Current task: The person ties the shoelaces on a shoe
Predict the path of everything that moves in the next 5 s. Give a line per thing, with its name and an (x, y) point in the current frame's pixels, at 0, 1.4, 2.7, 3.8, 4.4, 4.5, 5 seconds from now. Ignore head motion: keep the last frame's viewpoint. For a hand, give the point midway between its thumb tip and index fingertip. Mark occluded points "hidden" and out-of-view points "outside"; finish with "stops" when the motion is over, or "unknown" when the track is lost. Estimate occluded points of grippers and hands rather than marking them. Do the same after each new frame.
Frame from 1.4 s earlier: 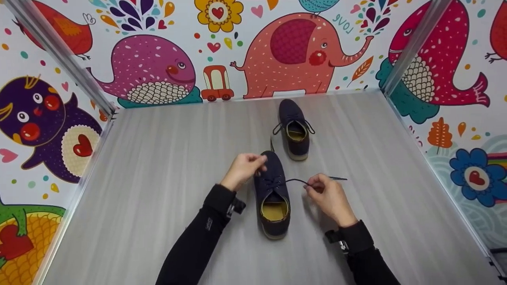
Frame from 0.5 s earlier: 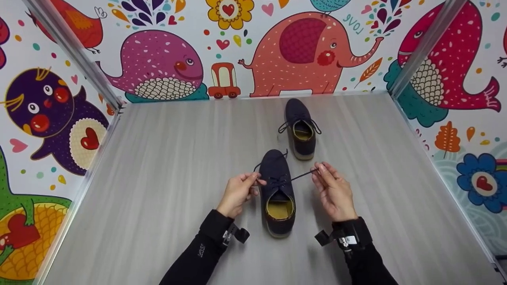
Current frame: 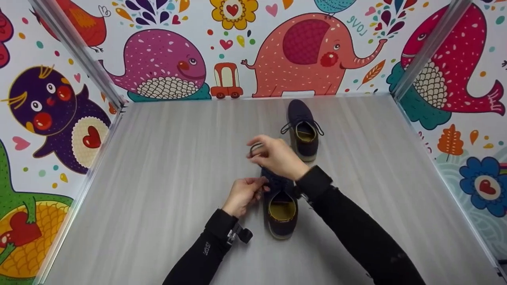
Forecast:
dark navy shoelace: (269, 179) (262, 171) (276, 181) (271, 182) (274, 179) (274, 179) (280, 185)
left hand: (266, 184) (260, 177) (258, 214) (239, 188) (252, 187) (257, 189) (279, 201)
right hand: (253, 155) (272, 184) (282, 173) stops

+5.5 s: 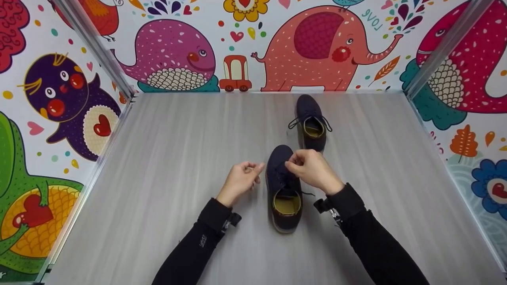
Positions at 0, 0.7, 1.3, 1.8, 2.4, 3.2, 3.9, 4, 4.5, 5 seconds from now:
left hand: (263, 172) (277, 181) (288, 192) (279, 180) (281, 182) (274, 179) stops
right hand: (288, 169) (288, 167) (287, 169) (283, 185) (283, 187) (287, 192) (291, 181) (289, 179) (283, 180) (285, 182)

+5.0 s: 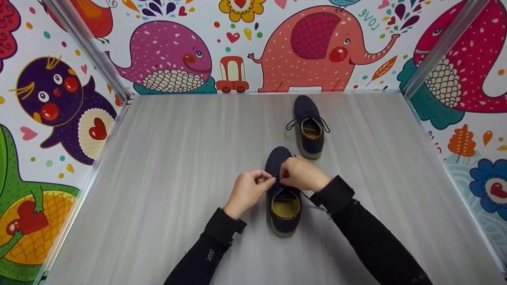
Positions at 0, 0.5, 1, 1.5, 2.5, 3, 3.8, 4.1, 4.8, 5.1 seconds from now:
left hand: (274, 184) (278, 188) (283, 194) (276, 176) (277, 182) (274, 184) (264, 188) (264, 189) (260, 189) (257, 190)
right hand: (283, 185) (296, 183) (292, 177) (288, 177) (286, 194) (284, 195) (306, 191) (300, 192) (305, 188) (308, 187)

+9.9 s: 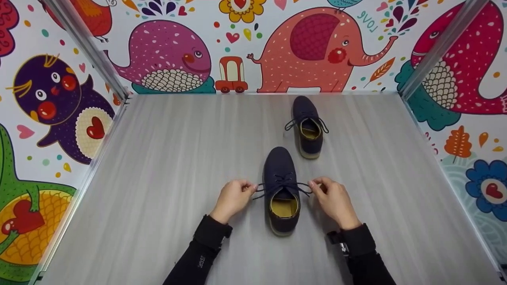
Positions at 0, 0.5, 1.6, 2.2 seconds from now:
navy shoe with yellow lining: (281, 191) (281, 191) (270, 166) (266, 139)
dark navy shoelace: (283, 185) (282, 186) (271, 159) (266, 131)
left hand: (256, 192) (266, 213) (265, 183) (260, 153)
right hand: (310, 188) (303, 216) (280, 187) (276, 155)

